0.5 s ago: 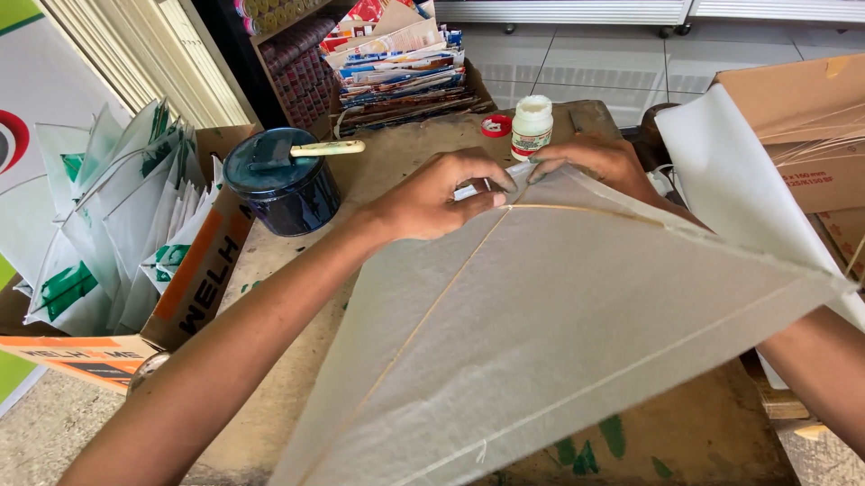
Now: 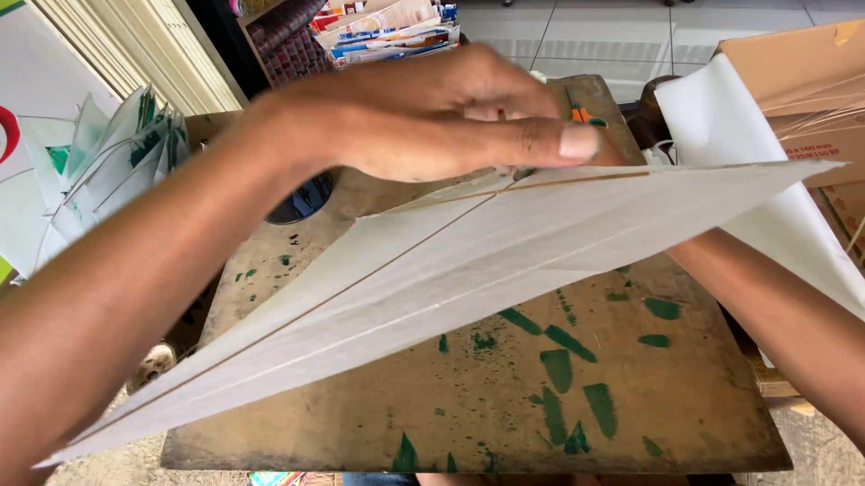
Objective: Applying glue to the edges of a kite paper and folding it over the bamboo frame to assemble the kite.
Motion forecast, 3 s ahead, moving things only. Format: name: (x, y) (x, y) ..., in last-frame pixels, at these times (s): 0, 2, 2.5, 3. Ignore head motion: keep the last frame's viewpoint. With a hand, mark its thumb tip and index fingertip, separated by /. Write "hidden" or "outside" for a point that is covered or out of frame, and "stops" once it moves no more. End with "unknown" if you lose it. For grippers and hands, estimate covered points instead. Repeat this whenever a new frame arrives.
white paper kite with bamboo frame: (446, 270) (484, 85) (509, 80) (484, 132)
right hand: (541, 176)/(525, 150) (524, 219)/(576, 210) (573, 230)/(572, 167) (555, 255)/(547, 187)

